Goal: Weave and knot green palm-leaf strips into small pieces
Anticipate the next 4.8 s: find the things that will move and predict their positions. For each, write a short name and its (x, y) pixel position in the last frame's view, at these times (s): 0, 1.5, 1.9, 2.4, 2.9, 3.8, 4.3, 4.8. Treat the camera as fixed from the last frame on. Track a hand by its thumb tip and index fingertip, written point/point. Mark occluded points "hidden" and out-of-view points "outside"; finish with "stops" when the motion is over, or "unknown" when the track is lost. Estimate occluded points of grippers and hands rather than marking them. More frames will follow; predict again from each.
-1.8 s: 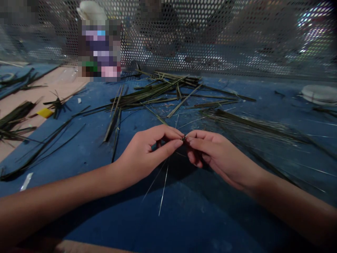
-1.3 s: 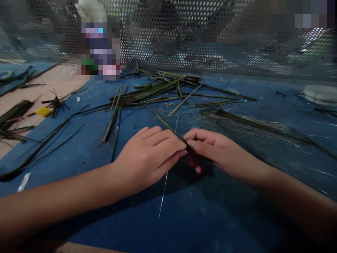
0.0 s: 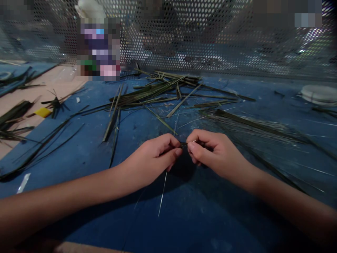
small woven palm-leaf piece with thin strand: (184, 145) (176, 137) (175, 139) (183, 139) (184, 145) (181, 141) stops
left hand: (183, 150)/(178, 156) (169, 126)/(166, 134) (174, 131)/(170, 137) (180, 147)/(180, 147) (181, 154)/(184, 155) (176, 151)/(178, 152) (178, 146)/(178, 147) (180, 140)/(176, 147)
right hand: (188, 147)/(191, 155) (183, 143)/(183, 147) (179, 146)/(179, 151) (181, 142)/(182, 152) (180, 145)/(188, 156) (180, 144)/(181, 152) (181, 140)/(181, 148) (182, 140)/(181, 148)

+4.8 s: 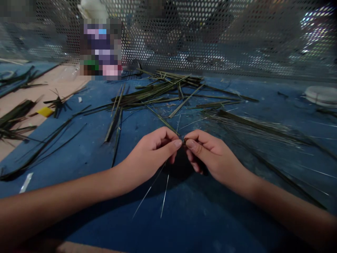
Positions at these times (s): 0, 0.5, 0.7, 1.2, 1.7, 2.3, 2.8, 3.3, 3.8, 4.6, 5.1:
small woven palm-leaf piece with thin strand: (184, 142) (185, 142) (185, 142) (179, 142) (182, 141) (185, 141) (187, 150) (188, 147) (181, 141) (181, 136) (186, 134)
left hand: (183, 141)/(179, 148) (184, 143)/(180, 147) (184, 141)/(181, 147) (180, 137)/(175, 148) (178, 133)/(180, 146) (186, 140)/(182, 148) (192, 152)/(186, 157) (187, 144)/(185, 152) (182, 136)/(178, 142) (178, 134)/(176, 139) (183, 135)/(181, 142)
right hand: (185, 141)/(184, 149) (185, 142)/(187, 154) (184, 143)/(189, 156) (180, 150)/(186, 159) (186, 150)/(192, 159) (189, 143)/(188, 145) (190, 155)/(190, 163) (193, 148)/(194, 153) (182, 147)/(182, 152) (185, 140)/(183, 147) (191, 133)/(191, 140)

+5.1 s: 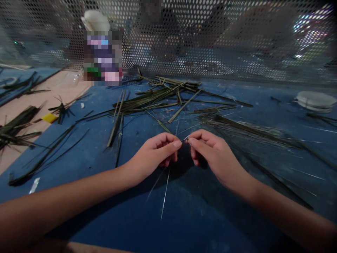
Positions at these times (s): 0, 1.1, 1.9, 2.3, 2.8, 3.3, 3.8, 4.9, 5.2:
small woven palm-leaf piece with thin strand: (184, 141) (185, 146) (184, 151) (182, 148) (179, 143) (180, 144) (180, 146) stops
left hand: (182, 142)/(179, 148) (181, 151)/(186, 147) (177, 160)/(175, 159) (178, 150)/(176, 152) (176, 144)/(174, 152) (177, 143)/(174, 153) (176, 144)/(174, 153) (171, 149)/(168, 154) (172, 150)/(167, 153)
right hand: (189, 140)/(189, 146) (185, 145)/(188, 153) (184, 152)/(187, 156) (186, 146)/(185, 148) (182, 143)/(179, 149) (183, 142)/(180, 149) (184, 144)/(180, 149) (181, 147)/(178, 152) (180, 145)/(178, 151)

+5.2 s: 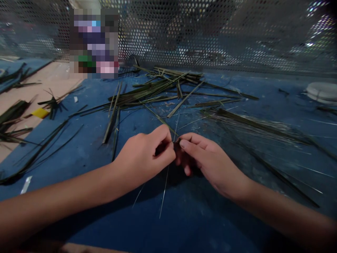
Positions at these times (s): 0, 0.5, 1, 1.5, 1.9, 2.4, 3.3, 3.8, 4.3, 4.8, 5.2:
small woven palm-leaf piece with thin strand: (176, 143) (184, 136) (176, 138) (179, 134) (176, 136) (179, 136) (180, 138) (183, 142) (182, 141) (179, 139) (181, 142)
left hand: (170, 148)/(166, 150) (182, 141)/(179, 150) (179, 134)/(177, 144) (180, 135)/(175, 147) (178, 136)/(175, 147) (178, 140)/(175, 149) (182, 138)/(181, 143) (178, 148)/(182, 147) (177, 147)/(178, 146) (178, 140)/(174, 143) (181, 143)/(176, 145)
right hand: (180, 142)/(177, 148) (192, 133)/(189, 138) (169, 160)/(172, 170) (180, 142)/(177, 150) (170, 163)/(173, 169) (186, 140)/(184, 138) (181, 140)/(181, 146) (183, 139)/(182, 149) (183, 140)/(187, 146) (181, 138)/(179, 141) (183, 141)/(182, 147)

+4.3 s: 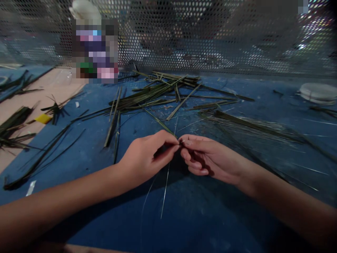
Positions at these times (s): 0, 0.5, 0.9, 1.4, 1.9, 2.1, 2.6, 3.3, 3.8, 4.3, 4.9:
left hand: (176, 149)/(177, 148) (177, 142)/(173, 145) (180, 145)/(175, 147) (182, 143)/(175, 148) (180, 144)/(176, 149) (178, 141)/(176, 147) (180, 145)/(177, 147) (180, 142)/(176, 145) (176, 136)/(175, 142) (179, 138)/(175, 143) (179, 137)/(176, 143)
right hand: (181, 142)/(185, 148) (179, 140)/(178, 143) (181, 143)/(181, 149) (184, 144)/(182, 148) (183, 144)/(186, 154) (182, 143)/(186, 155) (183, 144)/(189, 151) (182, 143)/(186, 152) (180, 143)/(179, 141) (179, 141)/(180, 146) (179, 145)/(180, 148)

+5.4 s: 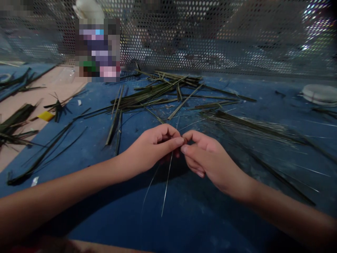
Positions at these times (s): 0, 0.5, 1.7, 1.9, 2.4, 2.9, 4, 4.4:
small woven palm-leaf piece with thin strand: (183, 142) (180, 142) (182, 131) (184, 129) (188, 127) (187, 135) (183, 144) (187, 143)
left hand: (187, 139)/(180, 144) (182, 137)/(181, 147) (178, 139)/(174, 143) (178, 139)/(176, 143) (181, 139)/(179, 144) (182, 143)/(179, 153) (182, 150)/(179, 150) (186, 153)/(184, 147)
right hand: (180, 148)/(182, 149) (182, 151)/(184, 150) (193, 129)/(188, 126) (193, 126)/(190, 127) (199, 123)/(197, 127) (195, 131)/(194, 135) (187, 145)/(189, 154) (193, 141)/(198, 150)

